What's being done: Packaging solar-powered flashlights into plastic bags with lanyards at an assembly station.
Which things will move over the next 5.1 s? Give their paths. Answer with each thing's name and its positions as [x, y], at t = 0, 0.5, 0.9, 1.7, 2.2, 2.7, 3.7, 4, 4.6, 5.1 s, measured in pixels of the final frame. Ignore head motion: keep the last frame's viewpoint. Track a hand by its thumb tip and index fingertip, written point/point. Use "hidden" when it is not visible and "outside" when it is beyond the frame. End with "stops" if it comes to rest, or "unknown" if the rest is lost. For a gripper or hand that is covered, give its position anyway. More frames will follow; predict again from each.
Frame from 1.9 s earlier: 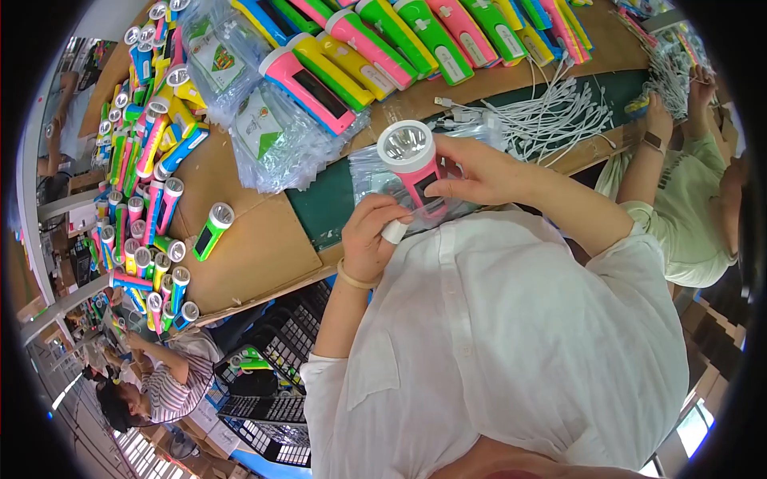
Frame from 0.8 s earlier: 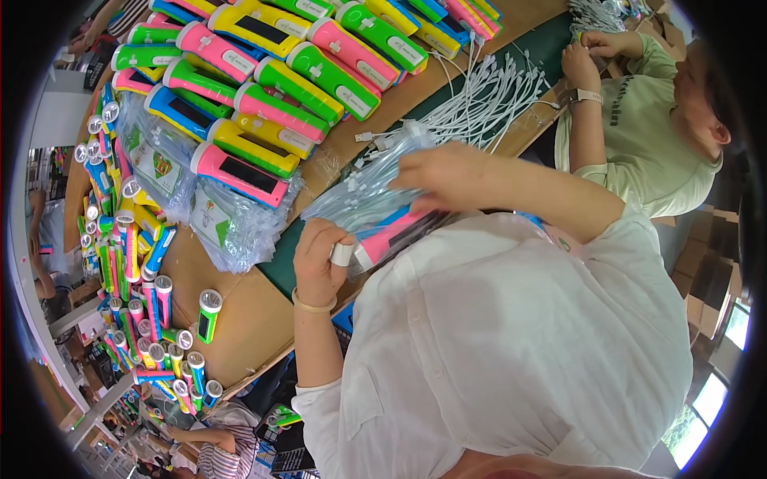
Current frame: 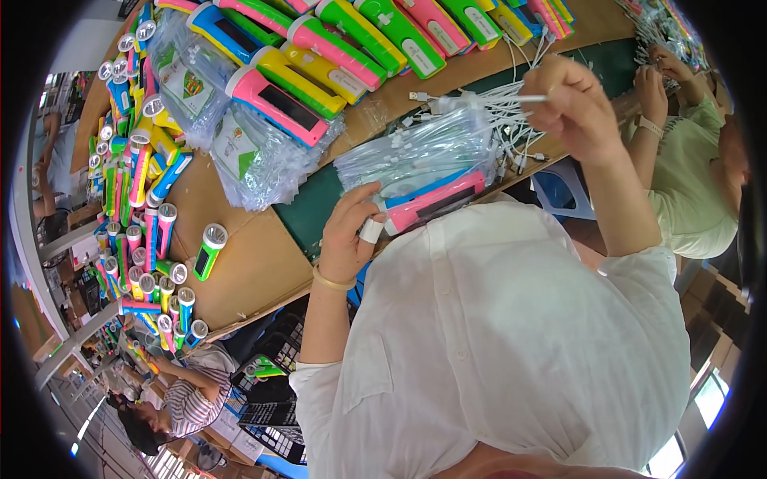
pink and blue flashlight: [431, 201] [430, 200] [428, 204] [432, 208] [484, 82] hidden hidden hidden hidden hidden
yellow and pink flashlight: [556, 12] [556, 12] [556, 12] [556, 12] [556, 12] [556, 12] [556, 12] [556, 12] outside [519, 29]
clear plastic bag: [429, 204] [425, 202] [421, 205] [423, 210] [488, 73] hidden hidden hidden hidden hidden
clear plastic bag: hidden hidden hidden hidden [435, 173] [435, 173] [416, 196] [413, 196] [435, 172] [439, 179]
white USB cable: [509, 99] [433, 169] [424, 195] [424, 201] hidden hidden hidden hidden hidden hidden
left hand: [383, 218]/[377, 211] [369, 212]/[354, 189] [371, 216]/[366, 209] [361, 220]/[357, 214] [380, 185]/[378, 169] [386, 180]/[386, 164] [364, 204]/[362, 192] [366, 207]/[361, 191] [408, 221]/[413, 214] [393, 221]/[399, 213]
right hand: [556, 87]/[556, 106] [464, 162]/[487, 162] [454, 184]/[470, 177] [458, 190]/[461, 181] [556, 70]/[551, 67] unknown

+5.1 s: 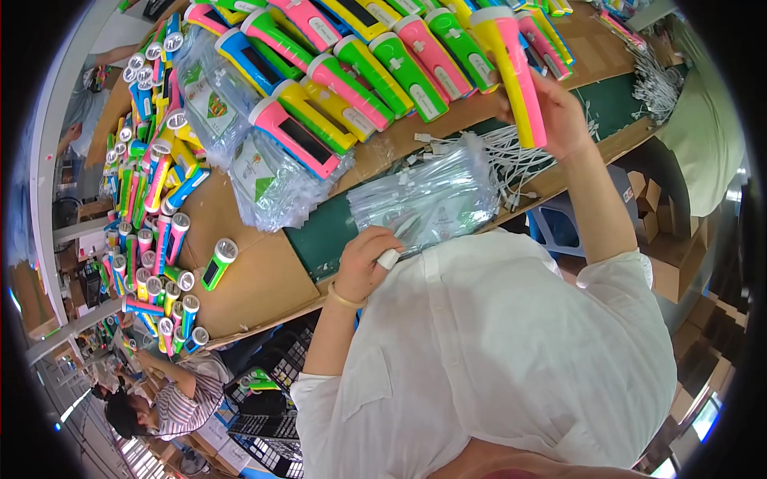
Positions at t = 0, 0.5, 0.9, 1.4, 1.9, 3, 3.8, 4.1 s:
yellow and pink flashlight: [515, 78] [400, 186] [408, 217] [439, 217] [437, 222] [441, 224] [438, 222] [432, 224]
clear plastic bag: [437, 216] [430, 228] [422, 238] [436, 226] [435, 230] [443, 229] [438, 228] [431, 229]
white USB cable: hidden hidden hidden hidden [518, 102] [484, 188] [442, 210] [433, 212]
left hand: [393, 252]/[399, 245] [403, 253]/[405, 245] [394, 244]/[391, 238] [393, 230]/[395, 221] [390, 239]/[385, 231] [395, 243]/[390, 238] [394, 246]/[387, 239] [385, 239]/[375, 226]
right hand: [533, 66]/[495, 60] [399, 212]/[393, 172] [435, 233]/[418, 205] [470, 176]/[466, 166] [539, 105]/[546, 110] [506, 154]/[520, 161] [474, 195]/[491, 194] [473, 216]/[489, 211]

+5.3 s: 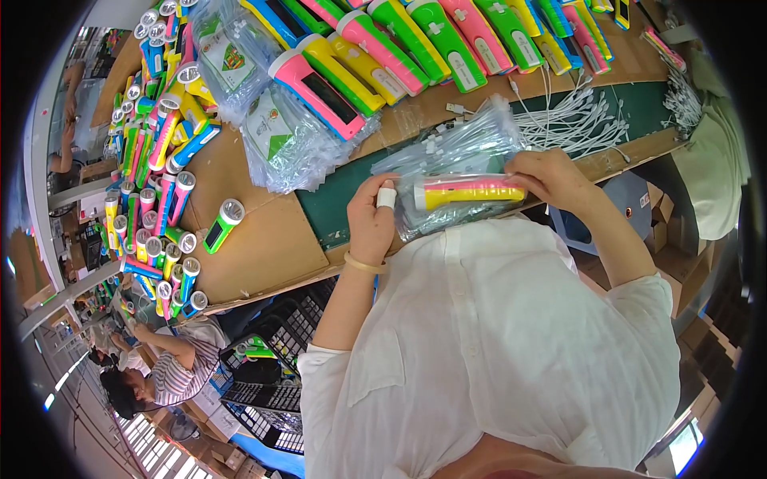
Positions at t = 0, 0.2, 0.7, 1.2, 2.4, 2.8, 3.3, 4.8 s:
yellow and pink flashlight: [470, 192] [547, 88] hidden hidden hidden hidden hidden hidden
pink and blue flashlight: [319, 95] [319, 95] [319, 95] [319, 95] [319, 95] [315, 98] [343, 93] [464, 213]
clear plastic bag: [460, 195] [550, 78] hidden hidden hidden hidden hidden hidden
clear plastic bag: hidden [470, 178] [470, 178] [463, 198] [456, 207] [463, 191] [462, 192] [464, 218]
left hand: [391, 186]/[394, 179] [411, 189]/[417, 169] [413, 184]/[416, 170] [422, 195]/[423, 183] [409, 208]/[411, 200] [426, 216]/[428, 211] [434, 228]/[436, 222] [438, 214]/[438, 208]
right hand: [514, 178]/[513, 171] [607, 105]/[598, 97] unknown

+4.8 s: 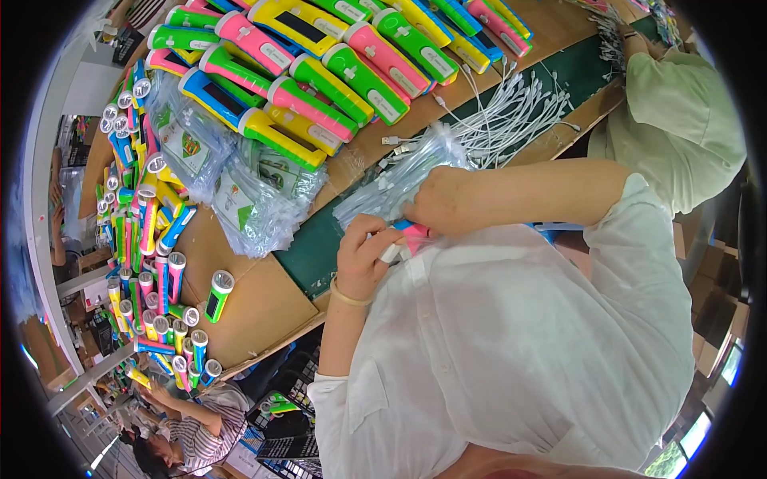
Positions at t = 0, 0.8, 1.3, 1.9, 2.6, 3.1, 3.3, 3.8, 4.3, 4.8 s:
pink and blue flashlight: [422, 232] [424, 210] [422, 212] [414, 211] [410, 222] [414, 214] [411, 221] [413, 248] [461, 190] outside
clear plastic bag: [425, 237] [423, 218] [423, 220] [417, 221] [403, 230] [408, 219] [406, 221] [415, 225] [445, 189] outside
white USB cable: hidden [502, 42] [432, 187] [402, 204] hidden hidden hidden hidden hidden hidden
left hand: [397, 240]/[393, 235] [378, 234]/[371, 228] [377, 232]/[370, 226] [371, 229]/[365, 223] [362, 237]/[359, 230] [348, 233]/[344, 227] [348, 233]/[354, 232] [373, 222]/[380, 207] [377, 224]/[380, 213] [385, 226]/[385, 219]
right hand: [435, 233]/[430, 213] [517, 68]/[516, 71] [459, 178]/[473, 169] [429, 199]/[439, 186] [389, 226]/[398, 214] [448, 186]/[448, 176] [434, 200]/[433, 190] [458, 229]/[446, 209] [503, 159]/[497, 155] [515, 27]/[500, 24]

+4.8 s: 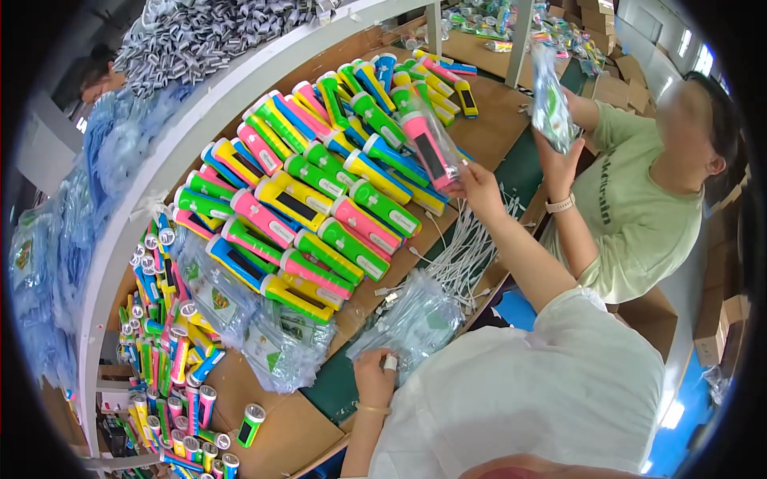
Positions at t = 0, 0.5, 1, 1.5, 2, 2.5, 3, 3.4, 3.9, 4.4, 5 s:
pink and green flashlight: [319, 272] [319, 272] [319, 272] [319, 272] [310, 271] [382, 340] [393, 312] [386, 350] [418, 356] [418, 345] [416, 346]
clear plastic bag: [417, 323] [417, 323] [417, 353] [418, 361] [423, 338] [417, 354] [416, 352] [411, 367] [422, 360] [424, 347] [425, 346]
white USB cable: hidden hidden hidden hidden hidden hidden hidden hidden hidden [440, 257] [416, 281]
left hand: [392, 359]/[390, 354] [391, 365]/[391, 358] [384, 375]/[383, 365] [378, 384]/[375, 374] [390, 379]/[390, 372] [385, 370]/[383, 365] [393, 374]/[390, 367] [390, 379]/[388, 374] [396, 367]/[393, 363] [387, 367]/[380, 363] [388, 369]/[382, 364]
right hand: [460, 164]/[449, 165] [430, 102]/[432, 90] [405, 353]/[403, 348] [398, 365]/[388, 367] [328, 291]/[311, 265] [388, 333]/[370, 327] [406, 336]/[383, 303] [410, 359]/[385, 339] [437, 342]/[415, 338] [456, 258]/[458, 254] [435, 267]/[439, 270]

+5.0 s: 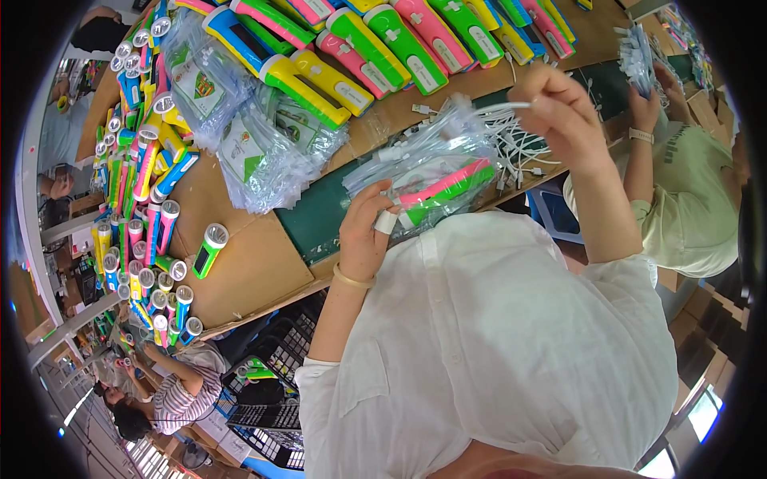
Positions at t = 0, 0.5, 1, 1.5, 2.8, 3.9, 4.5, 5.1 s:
clear plastic bag: [441, 199] [436, 201] [433, 208] [423, 208] hidden hidden hidden hidden
clear plastic bag: hidden hidden hidden hidden [445, 167] [432, 187] [422, 199] [441, 178]
white USB cable: [497, 108] [441, 174] [409, 190] hidden hidden hidden hidden hidden
left hand: [395, 210]/[390, 202] [380, 211]/[374, 204] [384, 216]/[384, 205] [374, 215]/[374, 208] [405, 178]/[402, 159] [407, 188]/[413, 175] [377, 211]/[375, 199] [414, 213]/[422, 203]
right hand: [534, 103]/[533, 111] [477, 173]/[491, 167] [440, 197]/[444, 180] [439, 193]/[443, 181] [502, 7]/outside [432, 174]/[431, 167] [417, 197]/[402, 194] [413, 84]/[411, 34]

